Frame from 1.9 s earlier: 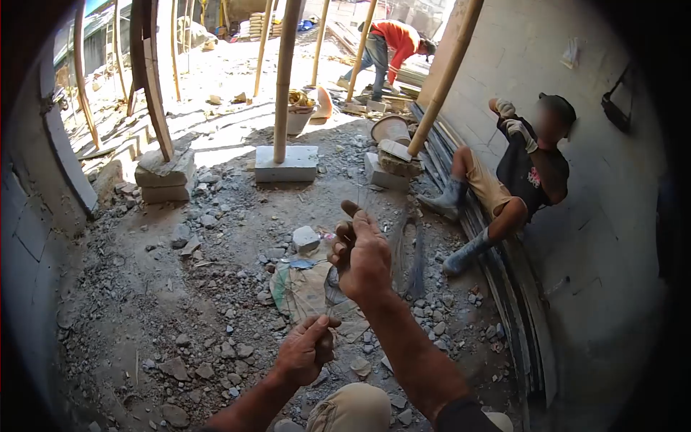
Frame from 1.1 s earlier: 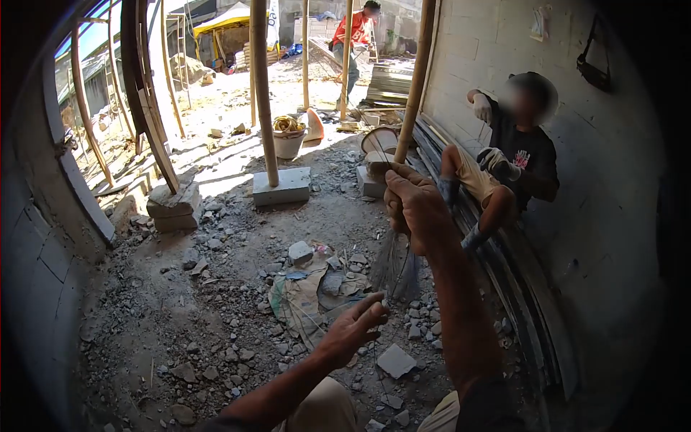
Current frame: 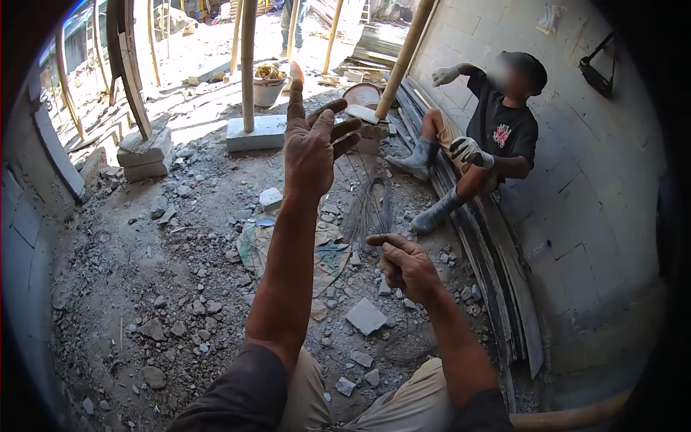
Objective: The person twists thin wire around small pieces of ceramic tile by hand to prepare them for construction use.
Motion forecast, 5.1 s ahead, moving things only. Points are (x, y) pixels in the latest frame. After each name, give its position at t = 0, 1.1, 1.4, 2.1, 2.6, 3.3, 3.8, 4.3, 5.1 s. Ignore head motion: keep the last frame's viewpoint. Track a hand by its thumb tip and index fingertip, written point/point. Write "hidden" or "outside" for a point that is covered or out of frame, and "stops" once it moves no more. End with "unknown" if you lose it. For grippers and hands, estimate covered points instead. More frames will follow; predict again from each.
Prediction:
thin metal tie wire: (380, 221) (381, 231) (391, 227) (410, 210) (411, 210) (424, 205) (429, 212) (353, 181) (377, 205)
left hand: (329, 112)/(300, 88) (341, 117)/(339, 104) (363, 126)/(361, 113) (395, 142)/(398, 137) (404, 148)/(401, 137) (428, 177)/(426, 172) (438, 181)/(432, 177) (302, 119)/(302, 122) (368, 126)/(362, 132)
right hand: (387, 246)/(371, 242) (385, 244)/(367, 242) (392, 235)/(373, 232) (409, 216)/(390, 211) (411, 216)/(393, 211) (426, 206)/(411, 202) (432, 202)/(416, 200) (405, 247)/(376, 234) (393, 257)/(389, 263)

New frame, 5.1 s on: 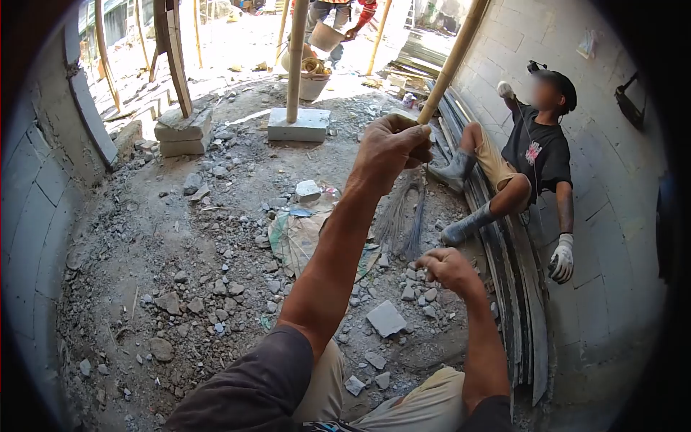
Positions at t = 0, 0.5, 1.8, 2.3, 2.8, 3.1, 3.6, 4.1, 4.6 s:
thin metal tie wire: (422, 205) (403, 211) (380, 215) (418, 197) (422, 182) (387, 211) (385, 208) (385, 184) (408, 177)
left hand: (425, 127)/(417, 133) (402, 129)/(399, 133) (333, 129)/(339, 131) (377, 124)/(385, 141) (383, 115)/(383, 134) (372, 115)/(372, 134) (357, 116)/(359, 133) (337, 119)/(339, 134) (362, 122)/(362, 137)
right hand: (428, 259)/(423, 265) (407, 295)/(408, 298) (445, 286)/(437, 282) (460, 232)/(458, 244) (494, 218)/(485, 227) (400, 293)/(400, 290) (414, 310)/(411, 312) (472, 267)/(460, 268) (509, 226)/(507, 230)

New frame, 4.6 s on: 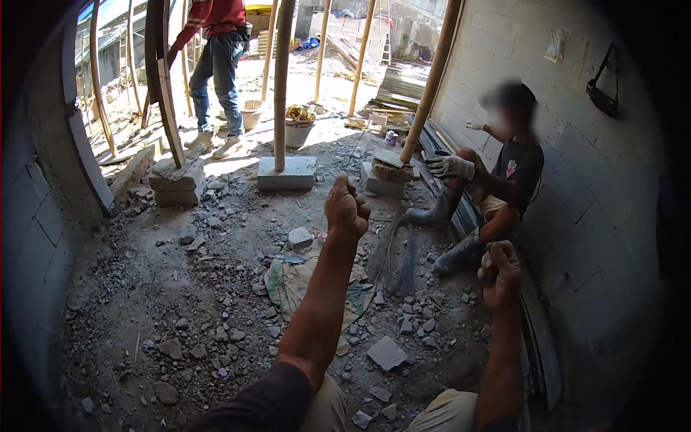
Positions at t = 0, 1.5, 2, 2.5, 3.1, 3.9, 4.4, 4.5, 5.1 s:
thin metal tie wire: (389, 221) (407, 231) (372, 225) (374, 228) (387, 242) (383, 227) (387, 237) (376, 245) (383, 238)
left hand: (343, 173)/(344, 188) (369, 166)/(395, 181) (333, 167)/(348, 190) (341, 162)/(349, 184) (354, 164)/(358, 189) (310, 174)/(340, 180) (337, 168)/(348, 191) (339, 171)/(347, 192) (347, 179)/(352, 199)
right hand: (489, 252)/(488, 256) (425, 280)/(429, 286) (442, 286)/(438, 290) (431, 303)/(433, 303) (400, 307)/(401, 310) (419, 288)/(421, 293) (434, 289)/(426, 296) (406, 315)/(398, 318) (423, 280)/(426, 288)

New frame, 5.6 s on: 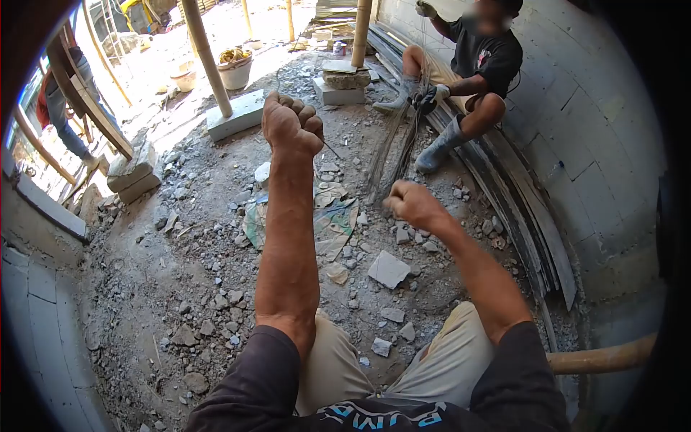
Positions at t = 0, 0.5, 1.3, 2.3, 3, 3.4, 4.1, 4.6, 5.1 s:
thin metal tie wire: (329, 149) (325, 162) (343, 148) (323, 141) (322, 147) (307, 156) (314, 147) (314, 160) (302, 160)
left hand: (275, 94)/(282, 112) (273, 98)/(279, 114) (279, 98)/(284, 115) (267, 103)/(280, 116) (266, 99)/(277, 116) (252, 103)/(263, 118) (260, 101)/(270, 117) (264, 106)/(273, 120) (252, 113)/(263, 125)
right hand: (387, 200)/(396, 203) (375, 237)/(377, 238) (412, 186)/(417, 188) (373, 165)/(372, 181) (364, 171)/(370, 176) (338, 210)/(346, 207) (365, 180)/(371, 181) (340, 235)/(347, 237) (369, 185)/(367, 189)

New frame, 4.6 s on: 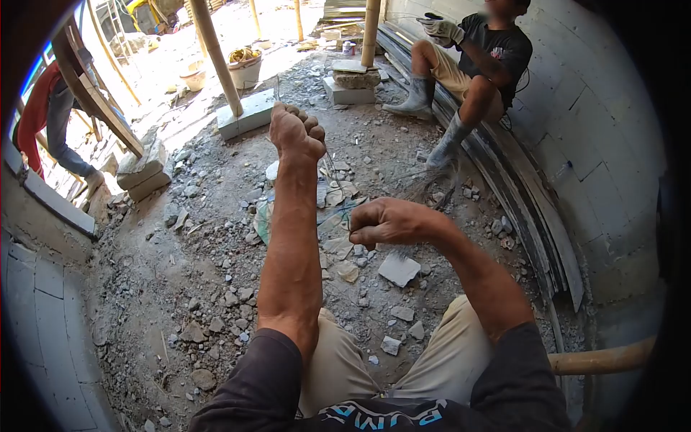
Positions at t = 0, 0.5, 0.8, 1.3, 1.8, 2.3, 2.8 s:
thin metal tie wire: (328, 157) (316, 157) (340, 148) (354, 155) (336, 142) (332, 156) (320, 147)
left hand: (278, 104)/(287, 117) (266, 111)/(278, 123) (280, 103)/(294, 117) (301, 91)/(322, 108) (272, 111)/(297, 119) (281, 116)/(296, 127) (250, 116)/(278, 122)
right hand: (355, 231)/(360, 233) (384, 181)/(381, 186) (385, 186)/(391, 187) (374, 187)/(375, 194) (380, 152)/(377, 161) (358, 174)/(363, 174) (342, 149)/(349, 150)

